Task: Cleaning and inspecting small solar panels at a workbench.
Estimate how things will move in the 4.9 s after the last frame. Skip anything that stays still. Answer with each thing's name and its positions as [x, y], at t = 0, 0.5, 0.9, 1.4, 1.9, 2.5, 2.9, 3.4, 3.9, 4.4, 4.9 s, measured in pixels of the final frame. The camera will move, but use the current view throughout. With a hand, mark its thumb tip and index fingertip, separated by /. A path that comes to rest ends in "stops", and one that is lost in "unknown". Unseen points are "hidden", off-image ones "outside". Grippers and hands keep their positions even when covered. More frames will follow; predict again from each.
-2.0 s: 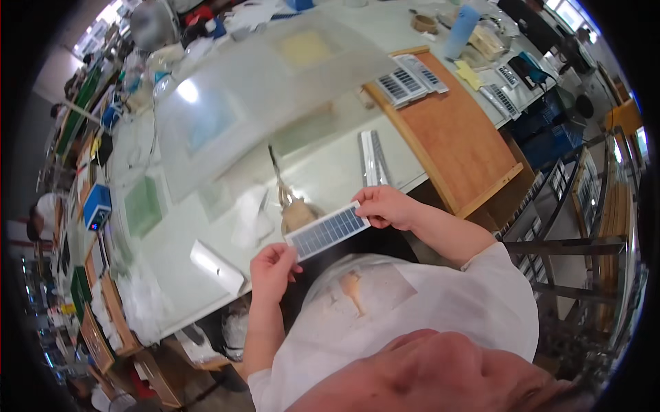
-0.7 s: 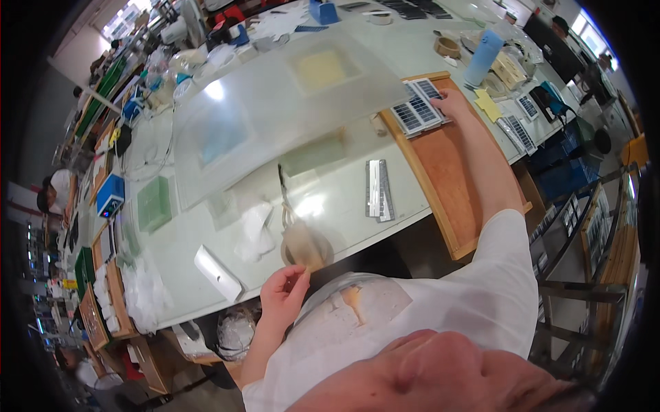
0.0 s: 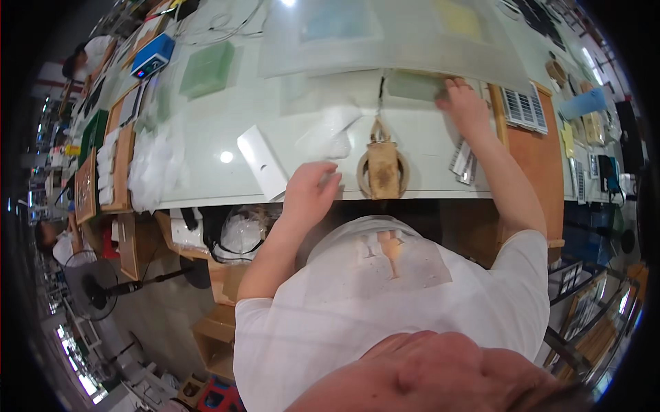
solar cell strip: [461, 158] [461, 158] [461, 158] [461, 158] [461, 158] [461, 158] [461, 158] [461, 158] [466, 146] [387, 168] [385, 168]
translucent film sheet: hidden hidden [306, 148] [324, 147] [375, 183] [386, 170] [385, 171] [386, 171] [383, 168] [374, 168] hidden
clear glass plate: hidden hidden hidden [390, 193] [378, 190] [387, 174] [386, 175] [387, 173] [385, 170] hidden hidden
left hand: [336, 178]/[333, 169] [319, 140]/[316, 140] [309, 132]/[309, 135] [310, 141]/[325, 138] [352, 158]/[368, 160] [374, 154]/[363, 158] [374, 154]/[363, 158] [382, 202]/[378, 186] [375, 213]/[379, 205] stops
right hand: [443, 101]/[449, 81] [458, 91]/[459, 85] [426, 170]/[419, 161] [395, 187]/[398, 176] [389, 190]/[386, 172] [399, 190]/[407, 180] [398, 192]/[405, 180] [457, 147]/[472, 126] [477, 128]/[480, 120] [384, 139]/[382, 130] [380, 139]/[377, 132]

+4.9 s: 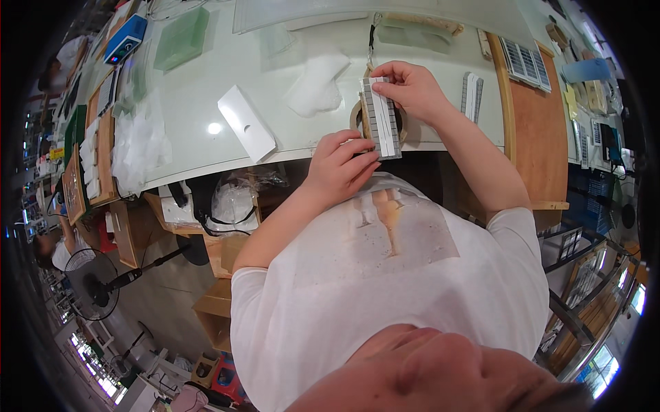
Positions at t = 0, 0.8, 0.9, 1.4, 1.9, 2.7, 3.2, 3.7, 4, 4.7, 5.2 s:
solar cell strip: [382, 117] [382, 119] [382, 119] [382, 118] [382, 119] [380, 119] [380, 119] [382, 120] [383, 120] [386, 121] [372, 132]
white backing sheet with hole: [246, 123] [246, 123] [246, 123] [246, 123] [246, 123] [245, 123] [373, 97] [381, 117] [382, 118] [387, 106] [372, 116]
right hand: [375, 86]/[371, 79] [393, 74]/[391, 67] [398, 78]/[394, 72] [397, 85]/[389, 80] [396, 87]/[389, 81] [414, 84]/[407, 77] [387, 122]/[376, 117] [396, 149]/[403, 122] [395, 150]/[402, 124] [419, 133]/[424, 110] [416, 128]/[415, 116]

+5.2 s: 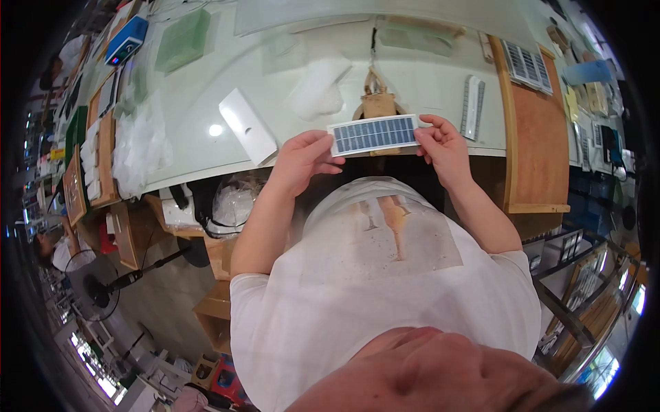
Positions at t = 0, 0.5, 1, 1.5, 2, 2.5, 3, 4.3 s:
solar cell strip: [374, 135] [379, 128] [522, 104] [528, 68] stops
translucent film sheet: hidden hidden hidden hidden hidden [315, 95] [331, 100] [381, 138]
white backing sheet with hole: [374, 119] [379, 114] [534, 96] hidden hidden hidden hidden hidden
left hand: [328, 136]/[334, 138] [337, 131]/[341, 134] [373, 146]/[369, 138] [364, 141]/[361, 134] [316, 104]/[312, 97] [306, 92]/[304, 92] [317, 107]/[328, 103] [370, 146]/[376, 149]
right hand: [418, 132]/[417, 120] [419, 127]/[423, 110] [541, 129]/[541, 126] [558, 87]/[565, 93] [446, 43]/[451, 38] [445, 88]/[437, 81] [387, 132]/[383, 117] [400, 135]/[398, 132]

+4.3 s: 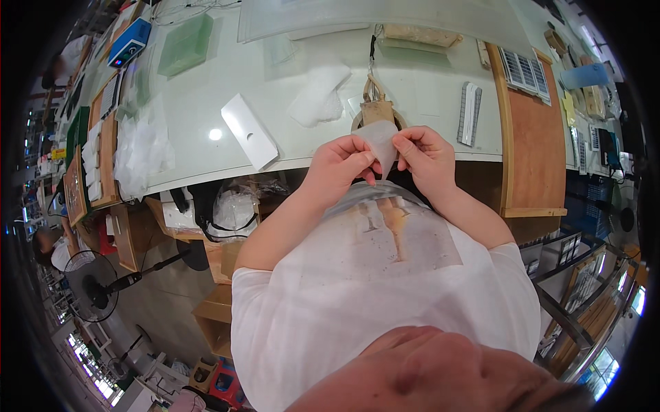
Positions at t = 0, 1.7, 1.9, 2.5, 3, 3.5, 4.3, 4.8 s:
solar cell strip: [469, 113] [469, 113] [469, 113] [469, 113] [482, 110] [387, 133] [374, 131] [376, 130]
translucent film sheet: [378, 144] [378, 131] [379, 131] [379, 129] [378, 132] [367, 127] hidden hidden
left hand: [369, 152]/[374, 156] [362, 120]/[354, 123] [363, 120]/[355, 123] [382, 178]/[386, 163] [367, 176]/[372, 166] stops
right hand: [397, 141]/[395, 139] [397, 149]/[401, 132] [398, 150]/[400, 133] [468, 110]/[476, 83] [476, 100]/[481, 88] [392, 101]/[390, 92] [375, 96]/[373, 88] [390, 97]/[383, 92]

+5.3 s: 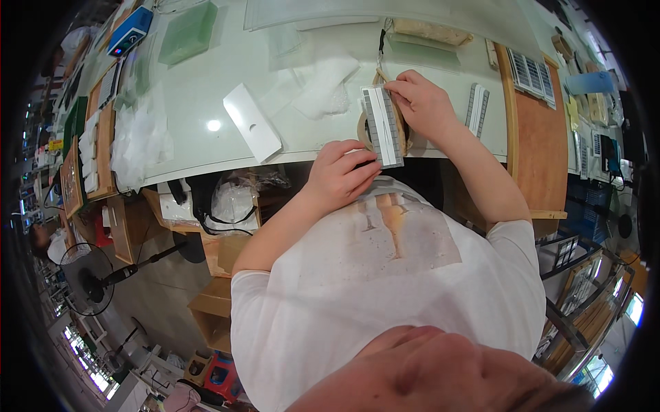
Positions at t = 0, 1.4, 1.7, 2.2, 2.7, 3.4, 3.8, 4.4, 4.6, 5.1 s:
solar cell strip: [383, 126] [383, 126] [383, 126] [383, 126] hidden hidden [387, 131] [381, 143] stops
white backing sheet with hole: [252, 123] [252, 122] [219, 86] [383, 112] [383, 124] [383, 125] [388, 115] [380, 128] stops
right hand: [396, 94]/[389, 86] [420, 94]/[415, 87] [412, 106]/[404, 100] [398, 150]/[395, 131] [401, 161]/[405, 135] [404, 167]/[400, 155] [438, 137]/[432, 132] [437, 148]/[429, 136] [440, 141]/[428, 140] [433, 138]/[425, 137]

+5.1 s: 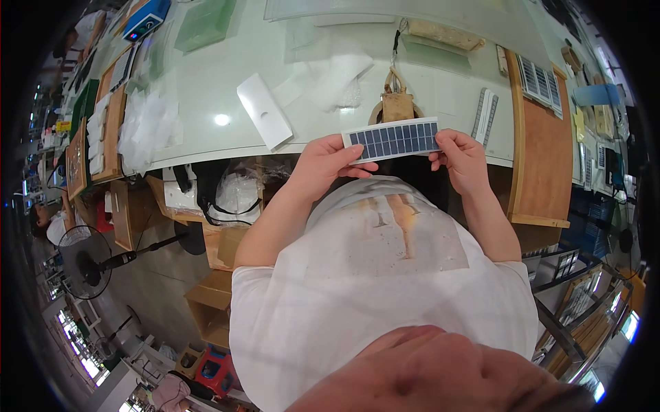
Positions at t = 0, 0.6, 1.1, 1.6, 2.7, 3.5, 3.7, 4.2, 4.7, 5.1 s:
white backing sheet with hole: [392, 124] [385, 123] [393, 114] [419, 147] [448, 133] [426, 132] [426, 133] [428, 132] [414, 139] [396, 118]
left hand: [357, 146]/[368, 146] [356, 143]/[362, 146] [365, 136]/[357, 140] [367, 152]/[374, 152] [412, 118]/[415, 114] [433, 147]/[422, 125] [432, 147]/[422, 127] [428, 142]/[423, 128] [411, 135]/[410, 133] [355, 130]/[344, 122]
right hand: [441, 137]/[433, 136] [429, 135]/[431, 124] [434, 129]/[437, 118] [462, 157]/[462, 151] [476, 178]/[478, 172] [441, 173]/[437, 164] [440, 174]/[436, 164] [443, 169]/[437, 157] [444, 177]/[440, 166] [426, 130]/[423, 132]

